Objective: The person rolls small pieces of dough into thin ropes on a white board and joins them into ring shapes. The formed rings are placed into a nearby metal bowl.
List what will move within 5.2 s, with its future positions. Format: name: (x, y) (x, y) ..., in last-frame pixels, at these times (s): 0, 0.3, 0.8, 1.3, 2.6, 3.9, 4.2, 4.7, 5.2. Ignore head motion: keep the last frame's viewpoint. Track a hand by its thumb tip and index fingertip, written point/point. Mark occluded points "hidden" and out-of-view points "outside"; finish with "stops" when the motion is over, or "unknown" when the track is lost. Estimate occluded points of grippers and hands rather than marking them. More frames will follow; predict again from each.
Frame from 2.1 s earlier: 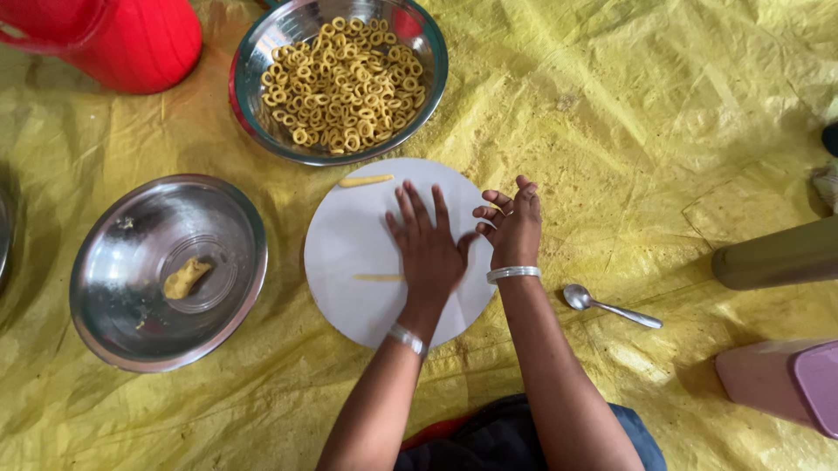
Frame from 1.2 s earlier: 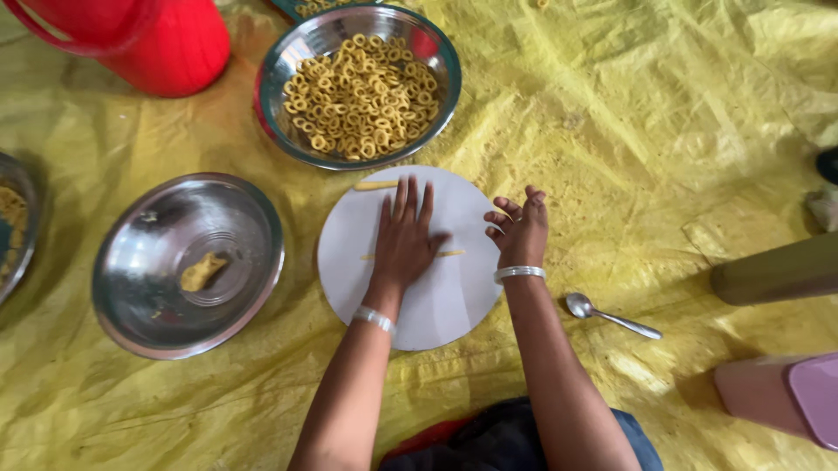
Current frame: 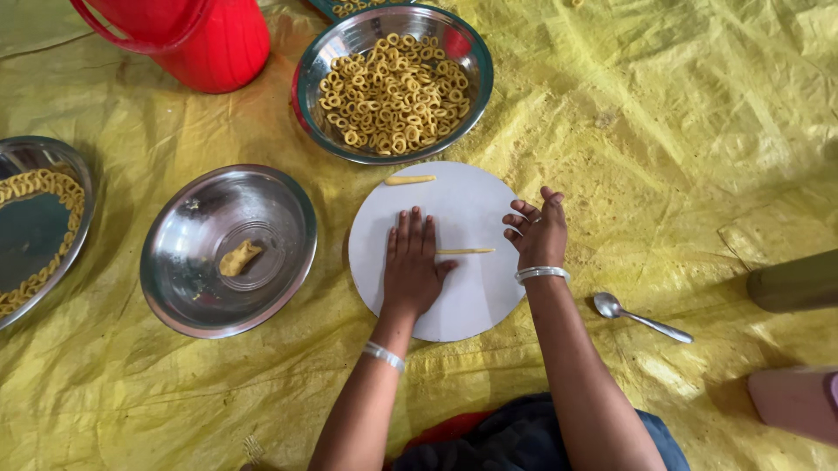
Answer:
left hand: (458, 261)/(427, 217) (459, 298)/(422, 251) (505, 260)/(478, 218) (505, 257)/(476, 220) (493, 282)/(459, 242) (500, 264)/(468, 219) (489, 307)/(452, 254) (469, 261)/(439, 219) (449, 267)/(423, 221)

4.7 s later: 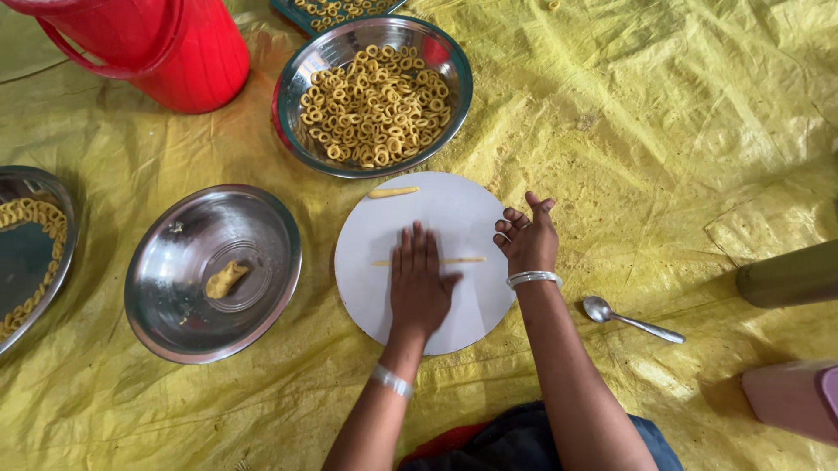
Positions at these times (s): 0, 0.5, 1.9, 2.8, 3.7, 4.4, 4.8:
thin dough rope: (429, 262) (430, 267) (414, 290) (419, 299) (417, 267) (421, 269) (419, 275)
left hand: (460, 272)/(428, 231) (440, 279)/(412, 234) (396, 286)/(366, 257) (391, 326)/(402, 309) (407, 262)/(399, 246) (418, 270)/(426, 269) (418, 267)/(426, 272)
right hand: (551, 200)/(526, 195) (547, 202)/(524, 198) (419, 319)/(461, 269) (466, 299)/(463, 299) (440, 283)/(446, 278) (435, 274)/(437, 265) (428, 283)/(429, 268)

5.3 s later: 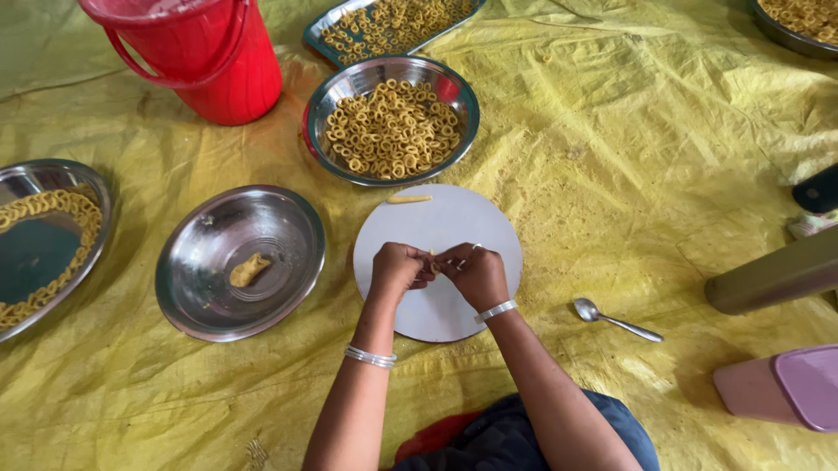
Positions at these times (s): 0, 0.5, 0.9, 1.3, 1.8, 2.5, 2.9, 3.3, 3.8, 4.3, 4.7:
small dough ring: hidden hidden hidden (428, 288) (428, 286) (376, 140) hidden hidden hidden hidden hidden
left hand: (424, 259)/(433, 262) (423, 273)/(414, 232) (426, 279)/(403, 243) (425, 279)/(388, 239) (425, 276)/(399, 244) (386, 151)/(368, 129) (428, 270)/(431, 281) (425, 260)/(430, 260) (431, 251)/(433, 256) (432, 265)/(415, 243) (428, 272)/(413, 247)
right hand: (437, 266)/(441, 259) (435, 272)/(445, 266) (436, 284)/(439, 276) (432, 277)/(423, 269) (440, 266)/(438, 261) (444, 274)/(439, 269) (441, 261)/(440, 251) (448, 252)/(444, 246) (442, 257)/(442, 247) (441, 261)/(435, 248) (439, 271)/(435, 267)

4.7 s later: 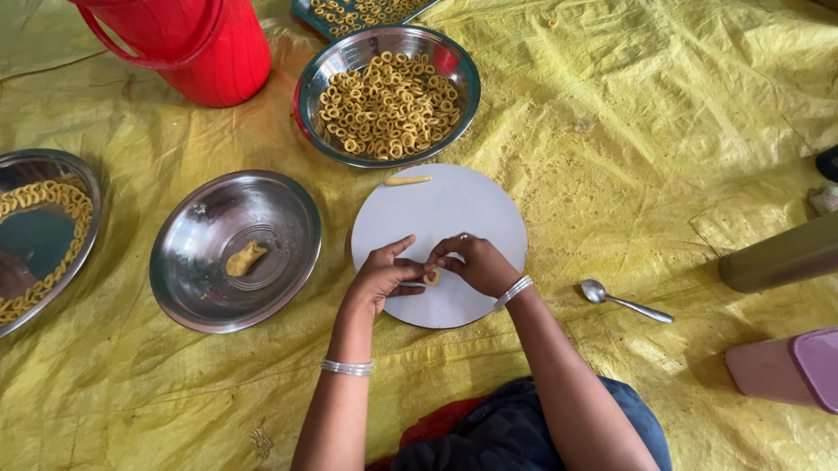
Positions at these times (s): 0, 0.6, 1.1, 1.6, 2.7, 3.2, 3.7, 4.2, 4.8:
thin dough rope: (435, 267) (447, 266) (442, 250) (447, 243) hidden hidden hidden hidden hidden
left hand: (426, 267)/(411, 239) (393, 173)/(388, 160) (443, 283)/(452, 293) (439, 261)/(441, 254) (501, 271)/(477, 212) (510, 284)/(485, 224) (446, 245)/(407, 217) (457, 260)/(417, 233) (441, 253)/(411, 230)
right hand: (437, 265)/(434, 260) (458, 269)/(449, 270) (449, 254)/(443, 245) (448, 245)/(448, 238) (494, 205)/(506, 193) (500, 203)/(510, 195) stops

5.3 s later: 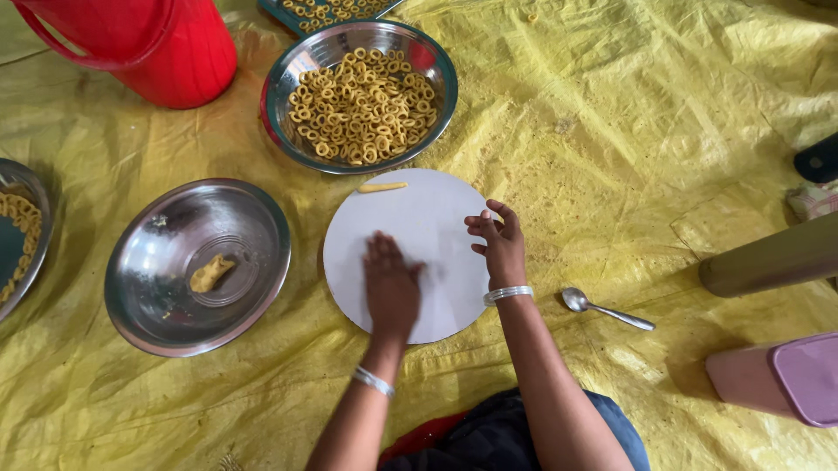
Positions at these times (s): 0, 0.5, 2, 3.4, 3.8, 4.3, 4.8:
thin dough rope: hidden (385, 240) (417, 281) (413, 277) (414, 279) hidden hidden
left hand: (425, 260)/(387, 237) (407, 255)/(376, 233) (403, 281)/(407, 277) (407, 277)/(409, 275) (406, 281)/(403, 261) (384, 171)/(383, 192) (380, 195)/(378, 183)
right hand: (486, 212)/(488, 206) (485, 212)/(487, 206) (432, 276)/(429, 271) (417, 277)/(412, 251) (434, 256)/(438, 222) (443, 243)/(448, 224) (445, 243)/(447, 229)

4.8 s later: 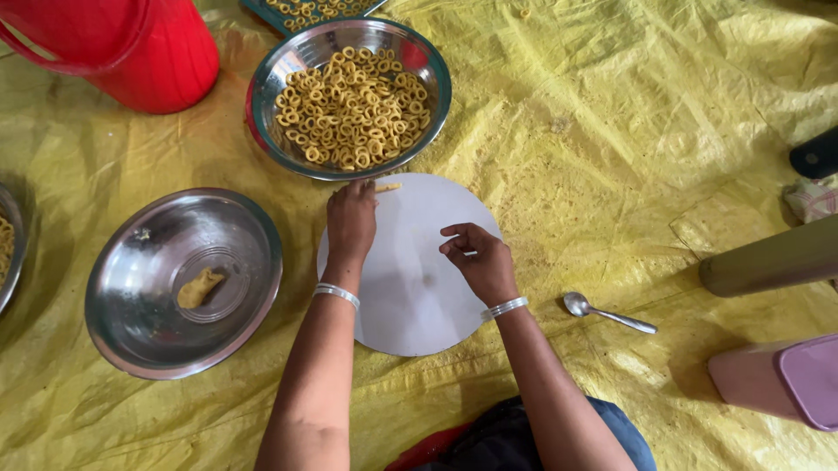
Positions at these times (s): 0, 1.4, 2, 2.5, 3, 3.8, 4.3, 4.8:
short thick dough stick: (380, 188) (403, 232) (387, 249) (414, 289) (400, 278) (396, 286) (405, 239) (423, 249)
left hand: (375, 200)/(372, 186) (430, 203)/(402, 154) (439, 212)/(394, 169) (457, 285)/(427, 243) (461, 268)/(448, 228) (469, 283)/(441, 234) (410, 204)/(366, 167) (437, 238)/(407, 187)
right hand: (445, 250)/(446, 235) (466, 240)/(480, 217) (478, 241)/(513, 223) (471, 247)/(503, 226) (489, 224)/(507, 228) (525, 217)/(512, 227) (527, 214)/(514, 224) (519, 217)/(506, 224)

